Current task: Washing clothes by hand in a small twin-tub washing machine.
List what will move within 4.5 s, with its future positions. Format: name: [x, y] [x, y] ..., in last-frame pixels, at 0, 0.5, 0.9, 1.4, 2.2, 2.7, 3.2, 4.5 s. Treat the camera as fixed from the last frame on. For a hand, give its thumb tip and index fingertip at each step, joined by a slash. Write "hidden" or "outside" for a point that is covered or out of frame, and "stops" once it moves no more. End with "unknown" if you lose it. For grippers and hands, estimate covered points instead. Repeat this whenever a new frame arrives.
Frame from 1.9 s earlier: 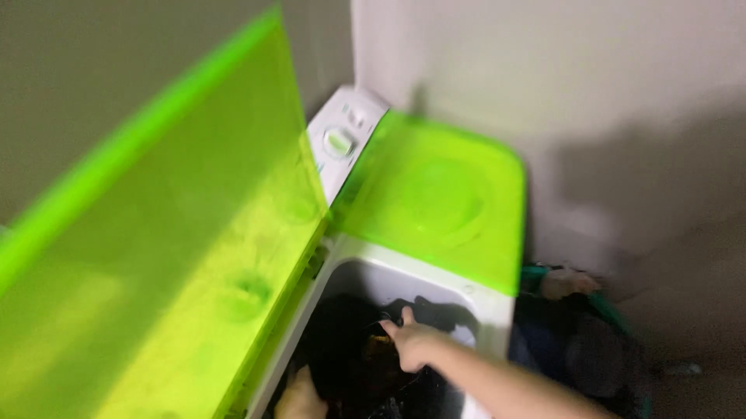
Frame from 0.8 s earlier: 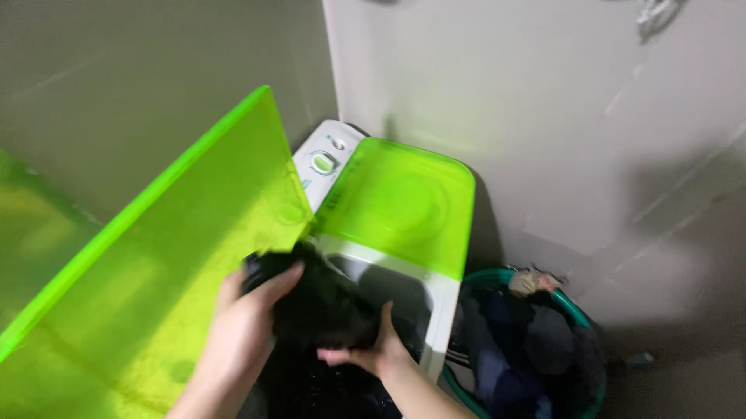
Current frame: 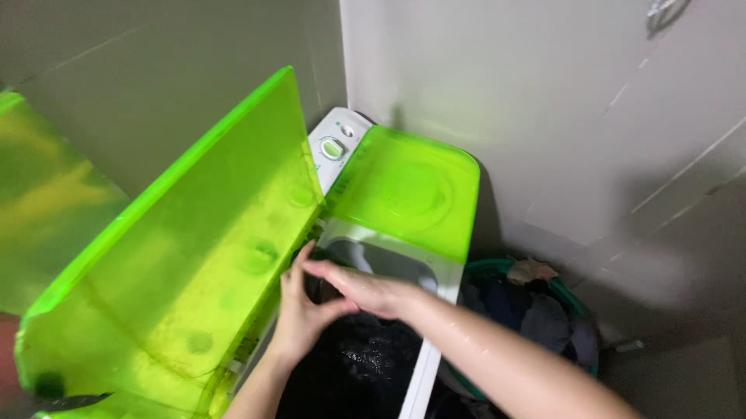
black garment: [326, 285] [388, 323] [316, 311] [319, 298] [360, 330] [389, 309] [549, 320] hidden
left hand: [353, 311]/[309, 249] [401, 364]/[404, 323] [288, 312]/[282, 301] [321, 316]/[339, 331] [326, 257]/[334, 252] [355, 273]/[349, 264] [500, 266]/[499, 260] [317, 324]/[309, 309]
right hand: [323, 268]/[305, 269] [372, 291]/[347, 315] [341, 271]/[326, 280] [319, 295]/[311, 284] [355, 291]/[341, 319] [360, 337]/[363, 315] [535, 279]/[555, 254] [333, 311]/[327, 295]

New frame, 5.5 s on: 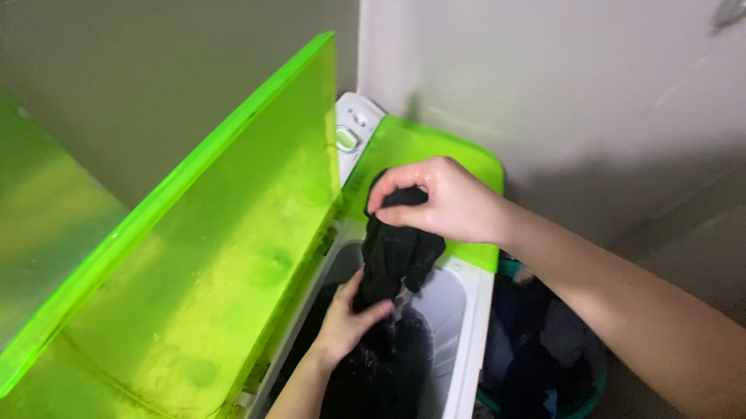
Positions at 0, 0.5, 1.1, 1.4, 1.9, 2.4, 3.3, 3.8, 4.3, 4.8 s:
black underwear: [396, 256] [377, 310] [390, 295] [366, 245] [405, 267] [404, 325] [416, 296] [419, 260] [454, 98] [393, 329]
left hand: [386, 313]/[362, 270] [339, 272]/[338, 269] [406, 243]/[422, 262] [372, 180]/[401, 198] [370, 331]/[344, 282] [344, 259]/[392, 247] [308, 237]/[326, 252] [427, 257]/[438, 239] outside [349, 269]/[353, 267]
right hand: [388, 226]/[376, 216] [435, 278]/[424, 271] [387, 331]/[402, 278] [403, 303]/[413, 282] [456, 185]/[456, 165] [479, 337]/[478, 316] [513, 216]/[489, 209] [447, 229]/[441, 170] [423, 345]/[405, 296] [405, 253]/[393, 259]

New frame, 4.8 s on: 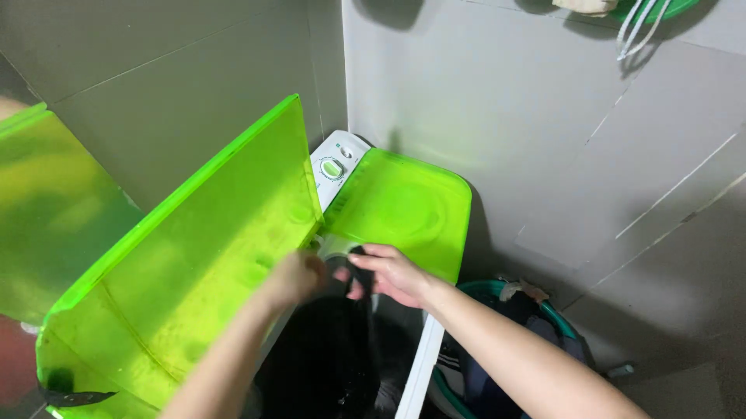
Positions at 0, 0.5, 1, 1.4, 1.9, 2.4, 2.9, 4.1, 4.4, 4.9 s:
black underwear: [347, 320] [317, 257] [360, 309] [341, 241] [344, 346] [354, 363] [348, 288] [386, 325] [372, 336] [327, 319]
left hand: [317, 273]/[322, 272] [318, 320]/[315, 306] [268, 327]/[270, 325] [234, 197]/[243, 176] [321, 343]/[321, 333] [353, 363]/[344, 357] [349, 267]/[346, 252] [370, 325]/[396, 292] [372, 356]/[382, 324] [322, 310]/[334, 313]
right hand: [351, 256]/[344, 261] [305, 187]/[295, 176] [419, 252]/[425, 228] [446, 155]/[433, 131] [359, 330]/[358, 316] [361, 347]/[362, 347] [346, 269]/[349, 247] [384, 270]/[381, 272] [383, 286]/[364, 285] [326, 302]/[336, 297]

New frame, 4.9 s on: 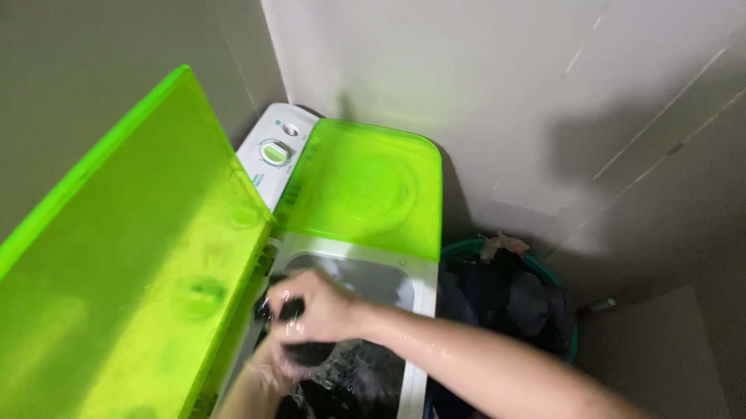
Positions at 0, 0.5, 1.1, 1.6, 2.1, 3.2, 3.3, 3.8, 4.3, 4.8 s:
black underwear: [297, 326] [467, 287] [493, 297] [504, 289] stops
small dark navy garment: hidden hidden hidden hidden [293, 352] [333, 294] [334, 298] [338, 299] [335, 249] [329, 302]
left hand: [290, 316]/[304, 316] [424, 284]/[444, 292] [461, 300]/[470, 295] [307, 382]/[299, 366] [282, 375]/[272, 357] [319, 310]/[319, 295] [318, 306]/[327, 298] [347, 276]/[341, 259] [307, 228]/[309, 207] [282, 330]/[283, 323]
right hand: [280, 327]/[292, 318] [485, 222]/[472, 229] [513, 261]/[525, 250] [317, 319]/[313, 309] [303, 350]/[303, 350] [324, 282]/[318, 268] [325, 274]/[318, 266] [372, 274]/[361, 261] [353, 301]/[347, 300] [380, 320]/[372, 273]

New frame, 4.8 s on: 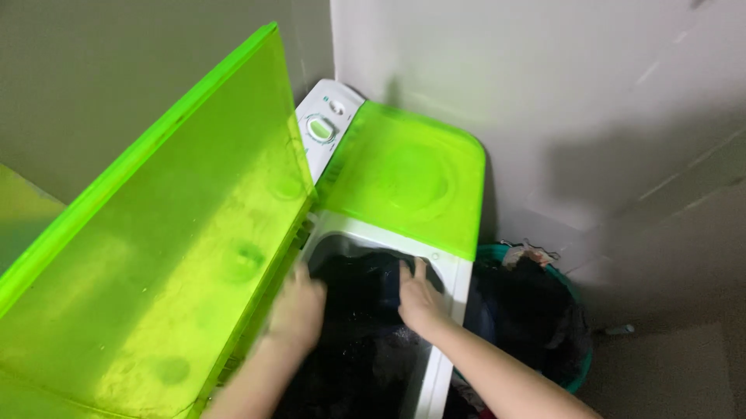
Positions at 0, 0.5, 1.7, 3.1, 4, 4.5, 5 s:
small dark navy garment: [361, 285] [326, 320] [328, 328] [359, 305] outside [485, 390] [485, 390]
left hand: [313, 306]/[314, 300] [298, 313]/[289, 311] [336, 338]/[318, 326] [346, 288]/[356, 290] [400, 328]/[402, 330] [376, 328]/[376, 332] [377, 340]/[378, 338]
right hand: [411, 310]/[406, 263] [370, 317]/[358, 292] [333, 338]/[333, 330] [345, 298]/[354, 298] [493, 409]/[505, 403] [545, 405]/[543, 397] [457, 293]/[457, 287]

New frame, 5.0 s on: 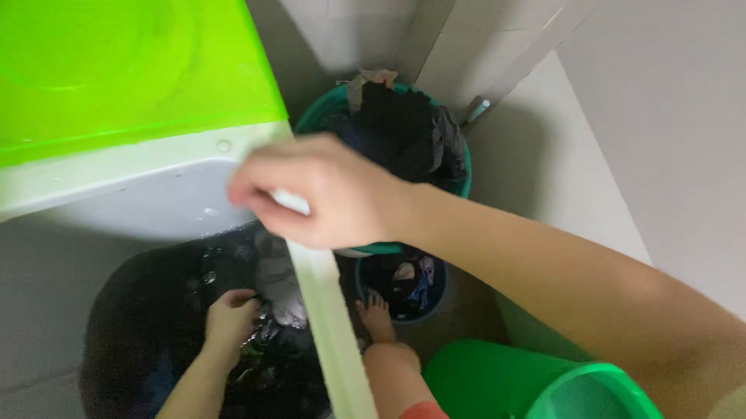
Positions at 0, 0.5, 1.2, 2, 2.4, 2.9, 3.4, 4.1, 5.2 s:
gray cloth: [280, 285] [280, 285] [192, 312] hidden hidden [192, 296] [189, 274] [213, 284] outside
blue and black underwear: [157, 386] [157, 386] hidden hidden hidden [124, 343] outside [97, 350] [161, 310]
left hand: [252, 302]/[253, 296] [288, 309]/[277, 271] [207, 281]/[221, 280] [104, 309]/[71, 303] [181, 369]/[149, 370] [124, 335]/[132, 339] outside outside [220, 297]/[223, 286]
right hand: [260, 201]/[247, 191] [241, 263]/[238, 261] [243, 268]/[226, 236] [127, 296]/[113, 298] [225, 320]/[225, 316] [179, 286]/[147, 273] [193, 303]/[159, 292] [195, 248]/[184, 244] outside

